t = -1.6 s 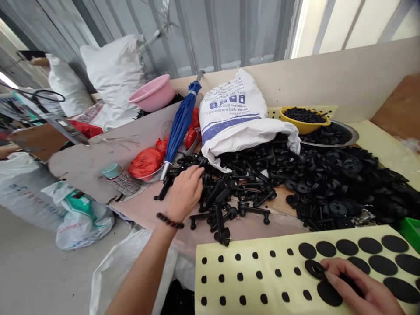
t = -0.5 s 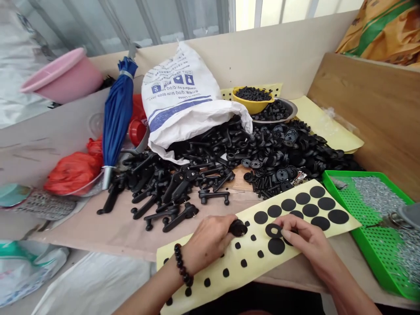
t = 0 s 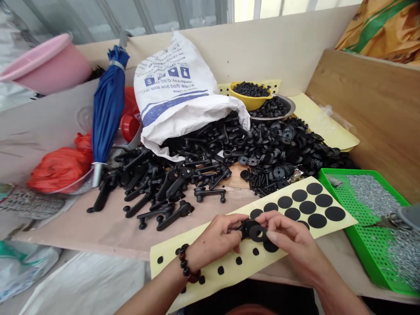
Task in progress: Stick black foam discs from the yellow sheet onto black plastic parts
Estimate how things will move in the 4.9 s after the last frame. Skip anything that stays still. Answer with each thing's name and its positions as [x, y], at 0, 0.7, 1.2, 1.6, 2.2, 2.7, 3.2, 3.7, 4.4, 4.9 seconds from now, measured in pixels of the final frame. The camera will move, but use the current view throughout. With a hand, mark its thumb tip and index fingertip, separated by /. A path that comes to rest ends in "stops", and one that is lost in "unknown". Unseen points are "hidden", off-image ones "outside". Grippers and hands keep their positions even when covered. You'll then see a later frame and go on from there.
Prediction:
black plastic handle: [244, 229] [243, 232] [242, 233] [242, 234] [242, 235] [242, 237] stops
black foam disc: [257, 234] [252, 232] [251, 234] stops
left hand: [243, 237]/[257, 222] [239, 241]/[259, 228] [245, 238]/[258, 234] [244, 234]/[254, 238] [241, 237]/[254, 234] [243, 232]/[251, 239] [243, 232]/[250, 241] [243, 231]/[251, 243] [243, 231]/[252, 239] [246, 233]/[254, 238]
right hand: [269, 232]/[275, 241] [261, 231]/[268, 240] [260, 232]/[266, 240] [257, 231]/[263, 240] [256, 232]/[263, 240] stops

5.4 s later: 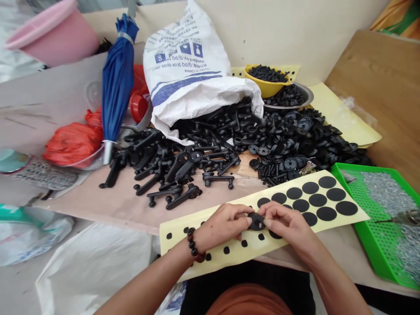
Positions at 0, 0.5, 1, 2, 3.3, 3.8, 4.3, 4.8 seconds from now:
black plastic handle: [218, 179] [218, 179] [218, 179] [218, 179] [217, 177] [240, 193] [245, 195] [257, 222]
black foam disc: [276, 233] [276, 233] [275, 232] [275, 231] [276, 243] [280, 231] [277, 225] [269, 220]
left hand: [252, 221]/[259, 220] [255, 220]/[257, 219] [253, 230]/[253, 219] [275, 252]/[277, 237] [225, 192]/[234, 183] [229, 202]/[240, 207] [245, 203]/[256, 191] [257, 223]/[270, 212]
right hand: [264, 220]/[272, 228] [269, 220]/[268, 229] [261, 222]/[252, 217] [289, 232]/[281, 230] [286, 242]/[290, 254] [295, 232]/[298, 244] [289, 222]/[294, 232] [281, 220]/[286, 228]

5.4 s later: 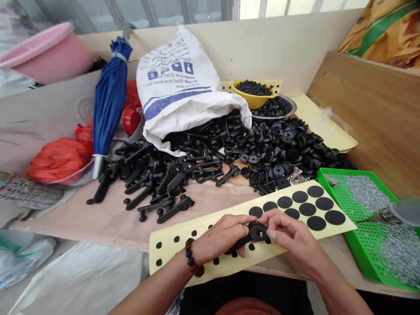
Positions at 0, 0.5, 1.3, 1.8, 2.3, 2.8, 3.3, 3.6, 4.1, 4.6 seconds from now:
yellow sheet of foam discs: [252, 232] [252, 232] [252, 232] [252, 232] [249, 236] [250, 235] [246, 231] [244, 230] [248, 234] [248, 234]
black plastic handle: [247, 237] [247, 236] [241, 233] [218, 255] hidden hidden hidden hidden hidden hidden
black foam disc: [258, 232] [256, 232] [249, 233] [226, 250] hidden hidden hidden hidden hidden hidden
black plastic handle: [227, 176] [227, 176] [227, 176] [227, 176] [227, 176] [227, 176] [227, 176] [227, 176] [228, 178] [238, 192]
black foam disc: [255, 212] [255, 212] [255, 212] [255, 212] [255, 212] [255, 212] [254, 213] [254, 214] [259, 218] [274, 216]
left hand: [248, 232]/[260, 223] [253, 234]/[263, 229] [249, 230]/[250, 227] [223, 248]/[228, 244] [167, 266]/[176, 252] [258, 234]/[254, 220] [258, 233]/[254, 220] [243, 215]/[245, 208] [228, 181]/[231, 180] [239, 202]/[246, 190]
right hand: [268, 231]/[274, 238] [266, 231]/[273, 238] [262, 228]/[258, 231] [235, 240]/[223, 235] [260, 215]/[260, 213] [265, 212]/[259, 210] [262, 214]/[263, 220] [264, 220]/[263, 226] [269, 220]/[271, 225] [280, 215]/[285, 222]

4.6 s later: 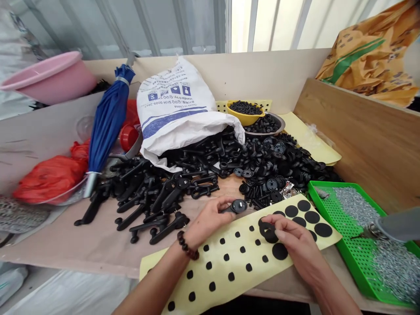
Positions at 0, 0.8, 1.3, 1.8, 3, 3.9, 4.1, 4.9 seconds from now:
yellow sheet of foam discs: [243, 254] [243, 254] [243, 254] [243, 254] [243, 254] [243, 254] [251, 255] [231, 261]
black plastic handle: [234, 208] [243, 248] [243, 250] [243, 251] [233, 255] [136, 312] outside hidden
black foam disc: [269, 233] [254, 242] [253, 244] [253, 244] [242, 250] [150, 303] hidden hidden
black foam disc: [280, 251] [280, 251] [280, 251] [280, 251] [280, 251] [280, 251] [280, 251] [269, 255]
left hand: [234, 218]/[241, 206] [247, 248]/[260, 236] [245, 245]/[257, 237] [247, 243]/[257, 239] [243, 256]/[243, 245] [150, 314]/[159, 291] outside [269, 273]/[268, 259]
right hand: [274, 231]/[280, 239] [264, 242]/[269, 251] [263, 244]/[267, 252] [260, 244]/[266, 251] [249, 246]/[238, 240] [277, 260]/[274, 250] [291, 253]/[292, 249] [281, 251]/[276, 251]

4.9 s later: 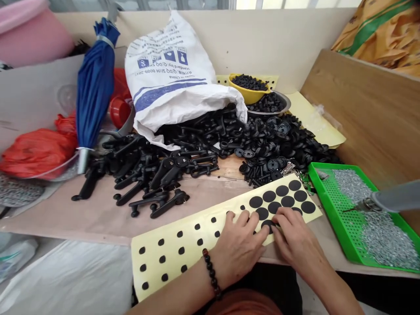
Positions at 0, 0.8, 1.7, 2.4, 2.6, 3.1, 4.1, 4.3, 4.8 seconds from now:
black plastic handle: [169, 205] [169, 205] [241, 218] [245, 226] [246, 227] [245, 227] [244, 224] [242, 225] [240, 228]
black foam disc: [268, 227] [266, 228] [253, 219] [255, 224] [256, 224] [253, 224] [253, 227] [252, 226] [248, 225]
left hand: [265, 242]/[264, 231] [265, 247]/[264, 236] [243, 228]/[251, 210] [246, 226]/[256, 214] [244, 225]/[253, 215] [246, 225]/[254, 215] [253, 225]/[253, 224] [250, 224]/[252, 223] [253, 231]/[255, 219]
right hand: [277, 225]/[272, 225] [273, 230]/[276, 242] [263, 216]/[265, 226] [263, 220]/[267, 230] [265, 221]/[270, 231] [262, 222]/[266, 231] [261, 226]/[265, 235] [265, 220]/[256, 224] [254, 223]/[246, 214]

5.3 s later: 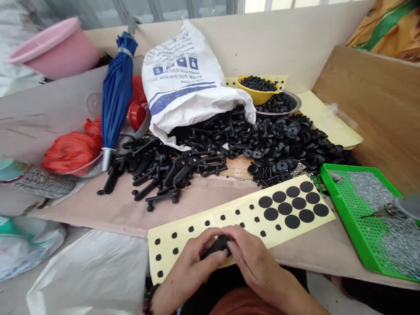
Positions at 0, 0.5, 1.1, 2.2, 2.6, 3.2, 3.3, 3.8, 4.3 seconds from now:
yellow sheet of foam discs: [240, 225] [242, 229] [233, 236] [237, 223] stops
black plastic handle: [213, 170] [213, 170] [213, 170] [213, 169] [226, 179] [242, 195] [251, 206] [255, 225] [255, 226]
black foam disc: [271, 214] [271, 214] [262, 221] [263, 227] [263, 230] [278, 219] [278, 216] [271, 224] [268, 224]
black plastic handle: hidden hidden hidden hidden [206, 165] [218, 178] stops
left hand: [224, 254]/[229, 239] [143, 258]/[156, 247] [262, 240]/[263, 228] [211, 172]/[215, 159] [219, 185]/[230, 178] [237, 194]/[246, 194] [247, 209]/[253, 209] [251, 234]/[261, 224] [252, 235]/[268, 222]
right hand: [231, 246]/[216, 235] [275, 216]/[276, 213] [272, 221]/[267, 219] unknown

